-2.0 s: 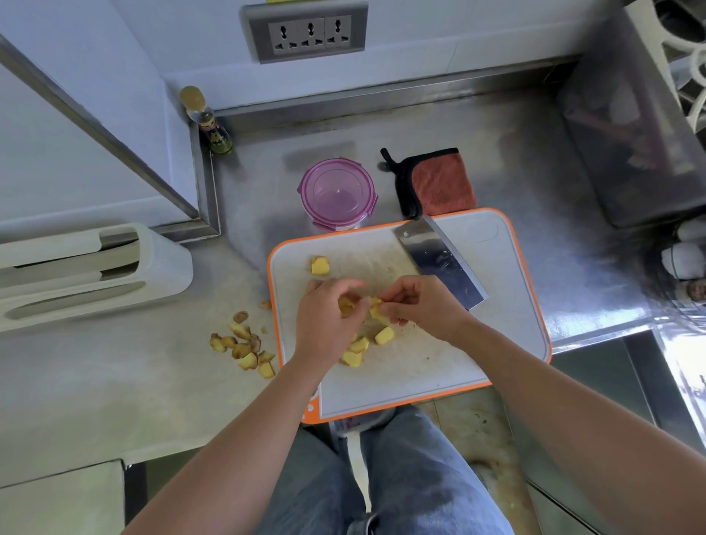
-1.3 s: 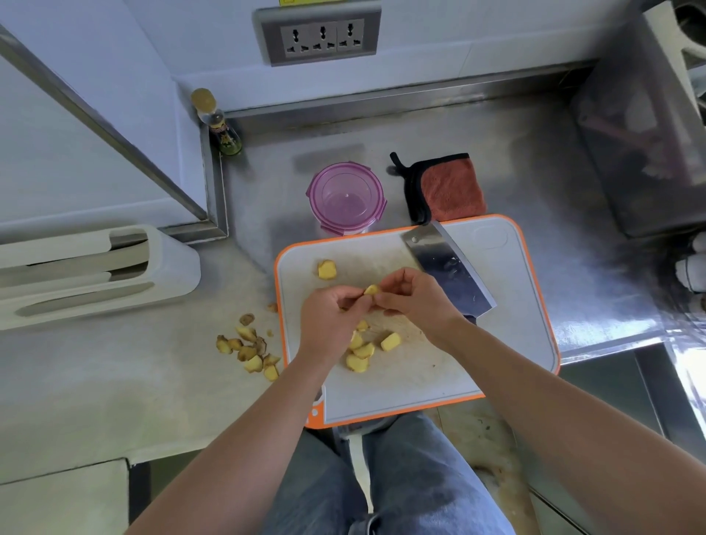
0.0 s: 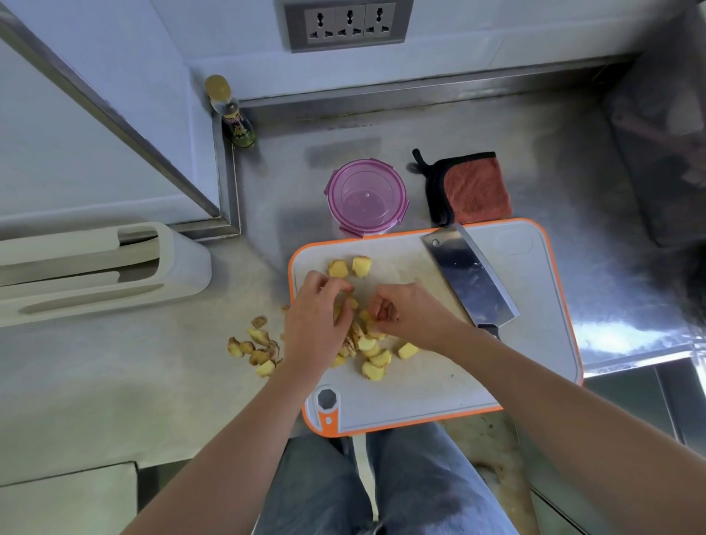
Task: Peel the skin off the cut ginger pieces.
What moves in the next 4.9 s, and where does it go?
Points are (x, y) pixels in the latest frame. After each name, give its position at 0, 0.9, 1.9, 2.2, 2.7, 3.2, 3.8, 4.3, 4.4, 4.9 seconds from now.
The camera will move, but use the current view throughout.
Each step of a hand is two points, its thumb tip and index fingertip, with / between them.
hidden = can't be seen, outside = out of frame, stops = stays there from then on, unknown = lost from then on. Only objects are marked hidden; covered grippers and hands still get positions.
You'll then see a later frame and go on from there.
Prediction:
stack of ginger slices: (367, 319) (383, 292) (360, 264) stops
oblong stack of ginger slices: (408, 351) (408, 351) (408, 351) (408, 351) (408, 349) (381, 353) (401, 286) (385, 263) stops
left hand: (348, 302)/(350, 289) (373, 287)/(376, 281) (356, 275)/(351, 260) (352, 279)/(342, 252) (369, 329)/(363, 321) (358, 350)/(359, 343) (347, 322)/(355, 312) (344, 295)/(353, 284) (343, 296)/(352, 285) (346, 304)/(342, 283)
right hand: (373, 328)/(375, 317) (388, 294)/(385, 283) (368, 265)/(372, 252) (370, 266)/(373, 250) (405, 349)/(402, 337) (384, 367)/(380, 350) (400, 292)/(406, 288) (389, 260)/(391, 247) (395, 259)/(394, 251) (381, 294)/(381, 291)

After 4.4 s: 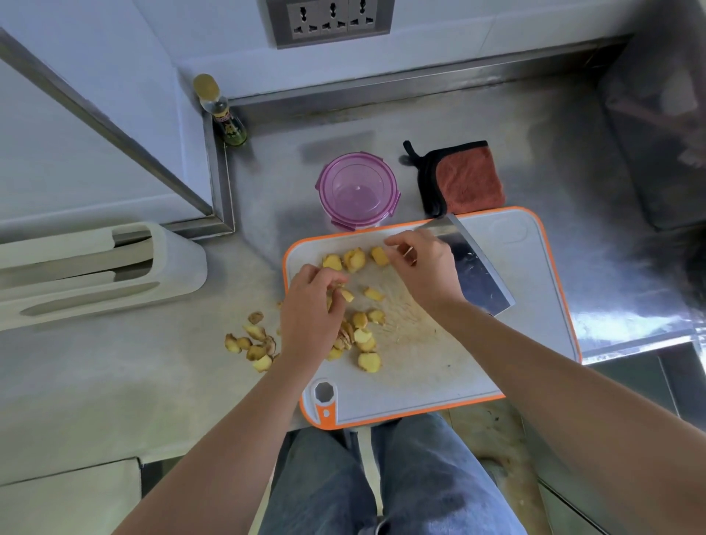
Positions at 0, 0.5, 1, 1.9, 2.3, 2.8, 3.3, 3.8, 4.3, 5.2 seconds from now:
small ginger piece: (363, 335) (363, 335) (363, 335) (363, 335) (363, 335) (363, 335) (365, 339) (394, 268) (395, 248) (395, 246)
left hand: (336, 289)/(345, 278) (341, 298)/(336, 277) (338, 295)/(339, 283) (333, 319)/(334, 304) (334, 323)/(334, 311) (330, 324)/(335, 314) (332, 325)/(339, 312) (344, 314)/(353, 304) (338, 302)/(349, 293) (347, 341)/(351, 322)
right hand: (388, 251)/(387, 244) (375, 287)/(375, 283) (384, 257)/(389, 259) (364, 338)/(366, 324) (360, 322)/(360, 310) (358, 321)/(360, 312) (365, 343)/(369, 332) (396, 268)/(397, 265) (403, 241)/(399, 226) (372, 359)/(363, 353)

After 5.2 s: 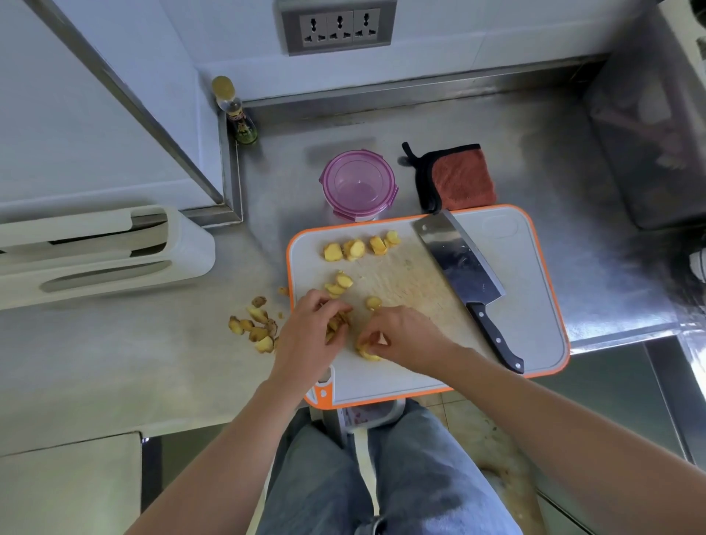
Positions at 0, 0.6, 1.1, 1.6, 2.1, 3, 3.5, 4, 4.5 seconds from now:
large stack of ginger slices: (367, 350) (366, 306) (325, 262) (311, 258) stops
stack of thin ginger slices: (344, 280) (344, 280) (344, 280) (344, 280) (344, 280) (344, 280) (344, 280) (357, 275) (362, 275)
left hand: (346, 323)/(350, 306) (337, 297)/(341, 287) (319, 263)/(318, 257) (308, 250)/(299, 251) (326, 312)/(331, 300) (346, 312)/(345, 308) (350, 316)/(350, 314) (348, 288)/(350, 289) (353, 277)/(361, 271)
right hand: (369, 342)/(360, 336) (368, 305)/(372, 299) (334, 265)/(331, 254) (338, 319)/(350, 301) (357, 323)/(345, 310) (353, 317)/(355, 306) (366, 301)/(368, 296) (365, 271)/(368, 268) (365, 278)/(360, 272)

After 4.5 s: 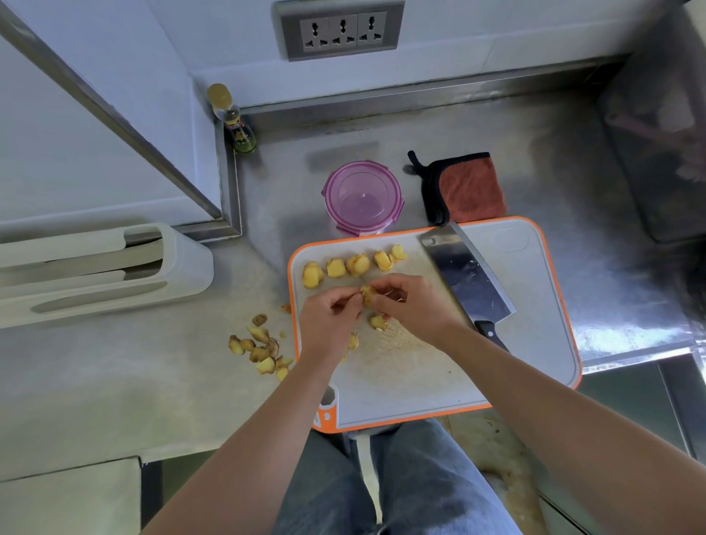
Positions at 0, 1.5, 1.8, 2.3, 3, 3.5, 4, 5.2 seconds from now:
stack of thin ginger slices: (366, 295) (346, 303) (347, 298) (343, 294) stops
small stack of ginger slices: hidden (348, 340) (348, 340) (348, 340) (348, 340) (346, 339) (358, 314) (361, 285)
left hand: (357, 295)/(366, 290) (335, 304)/(332, 303) (335, 296)/(334, 297) (329, 292)/(332, 282) (331, 292)/(329, 288) (328, 324)/(327, 301) (338, 330)/(334, 314) (327, 297)/(324, 291)
right hand: (370, 297)/(364, 290) (359, 313)/(353, 298) (363, 300)/(361, 295) (350, 289)/(352, 285) (350, 285)/(352, 278) (350, 339)/(354, 330) (362, 314)/(362, 310) (362, 282)/(369, 279)

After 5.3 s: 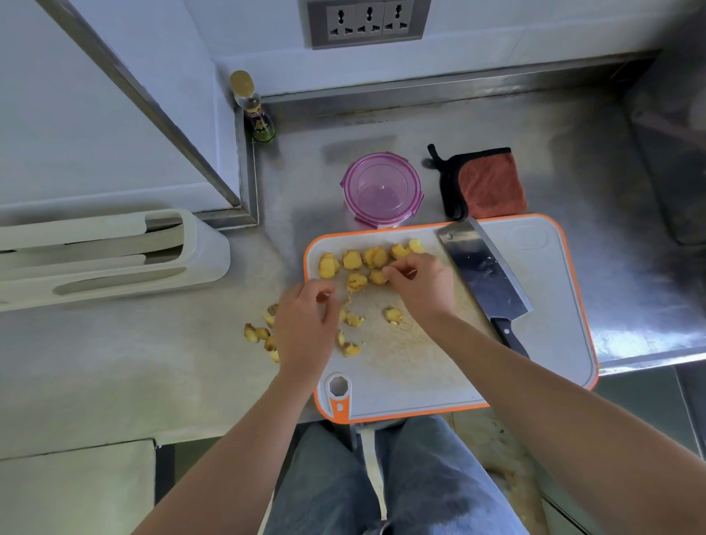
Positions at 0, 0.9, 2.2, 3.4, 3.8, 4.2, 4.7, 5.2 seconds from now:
bunch of small ginger slices: (394, 315) (356, 321) (374, 300) (401, 279) stops
left hand: (330, 296)/(333, 291) (325, 316)/(324, 311) (366, 315)/(366, 293) (346, 338)/(345, 325) (342, 339)/(341, 335) (333, 342)/(333, 335) (350, 345)/(348, 341) (352, 344)/(353, 343)
right hand: (386, 268)/(388, 271) (365, 318)/(368, 314) (380, 298)/(380, 289) (406, 274)/(406, 272) (361, 350)/(361, 344) (370, 345)/(364, 336) (380, 336)/(369, 330) (394, 332)/(381, 329)

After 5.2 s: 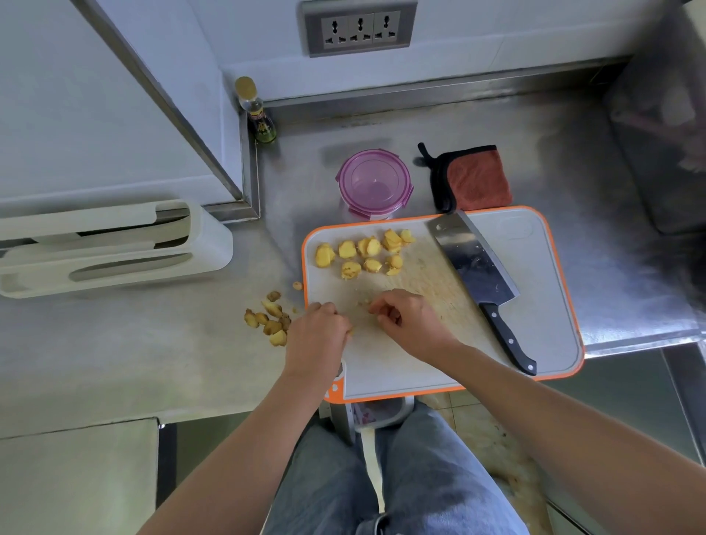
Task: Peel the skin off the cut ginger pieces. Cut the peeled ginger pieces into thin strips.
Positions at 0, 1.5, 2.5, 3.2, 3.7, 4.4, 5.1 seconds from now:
steel cleaver with black handle: (479, 274) (464, 284) (466, 286) (461, 279) (460, 270) (455, 278) (461, 278)
left hand: (345, 328)/(347, 328) (448, 283)/(451, 289) (444, 285)/(448, 289) (441, 290)/(446, 292) (439, 292)/(445, 293) stops
right hand: (386, 316)/(373, 314) (480, 304)/(472, 285) (478, 305)/(476, 306) (474, 300)/(472, 302) (473, 294)/(474, 298) (468, 299)/(466, 300) (474, 302)/(473, 303)

